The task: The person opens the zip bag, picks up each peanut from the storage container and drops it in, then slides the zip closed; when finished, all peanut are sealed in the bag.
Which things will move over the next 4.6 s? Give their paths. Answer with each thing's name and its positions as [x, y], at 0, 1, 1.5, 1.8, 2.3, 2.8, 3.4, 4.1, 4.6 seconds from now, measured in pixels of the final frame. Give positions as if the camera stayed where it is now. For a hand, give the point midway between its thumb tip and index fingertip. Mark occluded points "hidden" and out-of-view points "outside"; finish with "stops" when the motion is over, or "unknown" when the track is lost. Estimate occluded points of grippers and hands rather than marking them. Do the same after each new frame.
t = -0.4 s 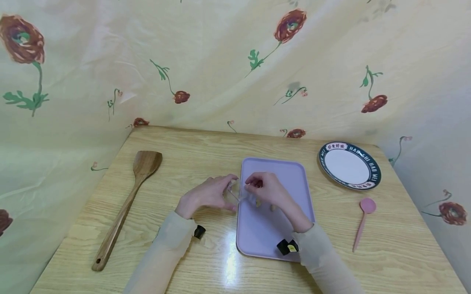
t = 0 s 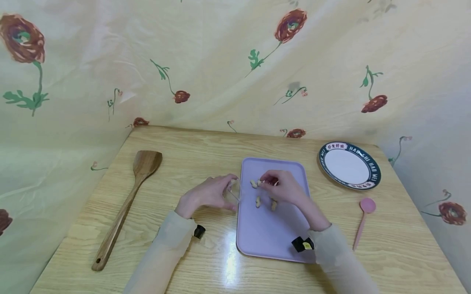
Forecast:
peanut in shell: hidden [272, 196] [272, 195] [272, 194] [262, 184] [246, 184] [242, 187] hidden hidden
right hand: [269, 185] [278, 196] [279, 196] [279, 194] [271, 186] [254, 185] [251, 188] [251, 187] [265, 186]

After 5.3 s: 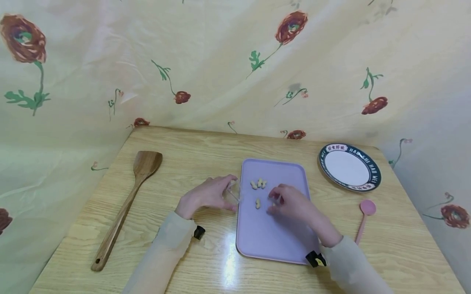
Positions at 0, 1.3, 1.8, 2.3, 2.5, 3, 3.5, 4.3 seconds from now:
peanut in shell: hidden [273, 203] [258, 193] [244, 192] [243, 192] [238, 194] hidden hidden
right hand: [276, 205] [278, 205] [264, 195] [250, 195] [248, 195] [247, 195] [248, 195] [262, 198]

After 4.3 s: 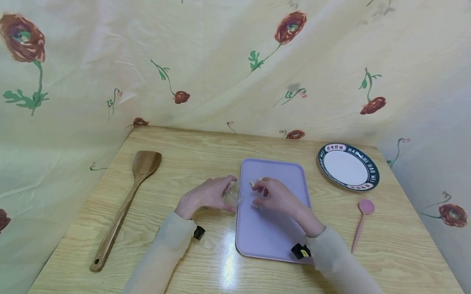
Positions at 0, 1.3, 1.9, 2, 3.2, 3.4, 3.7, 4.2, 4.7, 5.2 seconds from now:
peanut in shell: [257, 206] [258, 201] [252, 192] [249, 192] [235, 194] hidden hidden hidden hidden hidden
right hand: [261, 198] [263, 205] [259, 195] [255, 193] [246, 195] [247, 195] [248, 194] [262, 184] [271, 182] [270, 185]

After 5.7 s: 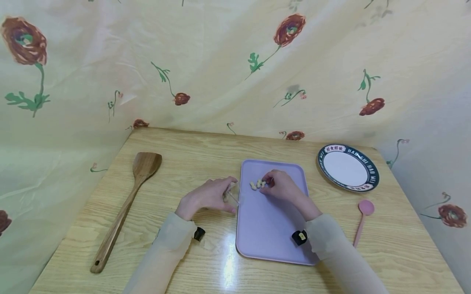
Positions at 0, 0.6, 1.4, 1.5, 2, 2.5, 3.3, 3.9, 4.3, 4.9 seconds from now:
peanut in shell: [263, 185] [266, 184] [252, 185] [249, 187] [241, 192] [235, 194] hidden hidden hidden hidden
right hand: [269, 187] [272, 186] [259, 186] [256, 188] [247, 194] [246, 195] [259, 184] [267, 185] stops

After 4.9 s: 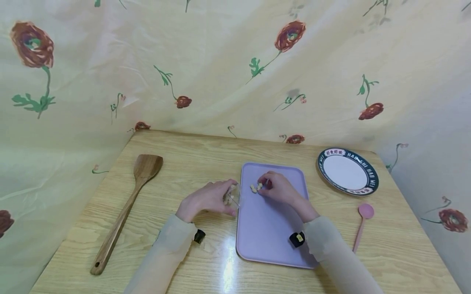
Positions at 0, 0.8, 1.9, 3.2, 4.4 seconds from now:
peanut in shell: [260, 186] [260, 185] [242, 195] hidden hidden
right hand: [266, 188] [268, 185] [250, 197] [259, 187] [260, 190]

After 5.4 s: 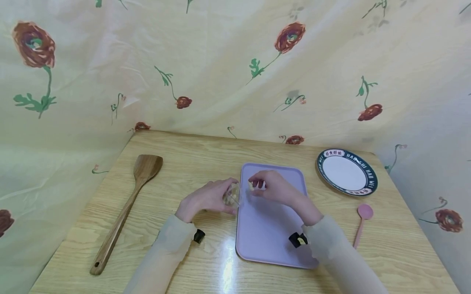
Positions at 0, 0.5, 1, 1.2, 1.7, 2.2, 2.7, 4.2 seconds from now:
clear zip bag: [232, 197] [232, 196] [232, 196] [232, 196] [232, 195] [231, 194] [231, 193] [221, 199]
peanut in shell: [251, 186] [243, 193] [236, 193] hidden hidden hidden hidden hidden
left hand: [246, 198] [246, 197] [246, 197] [246, 197] [246, 197] [246, 195] [246, 193] [233, 177]
right hand: [258, 188] [250, 195] [249, 196] [248, 196] [253, 192] [249, 203] [243, 205] [245, 181]

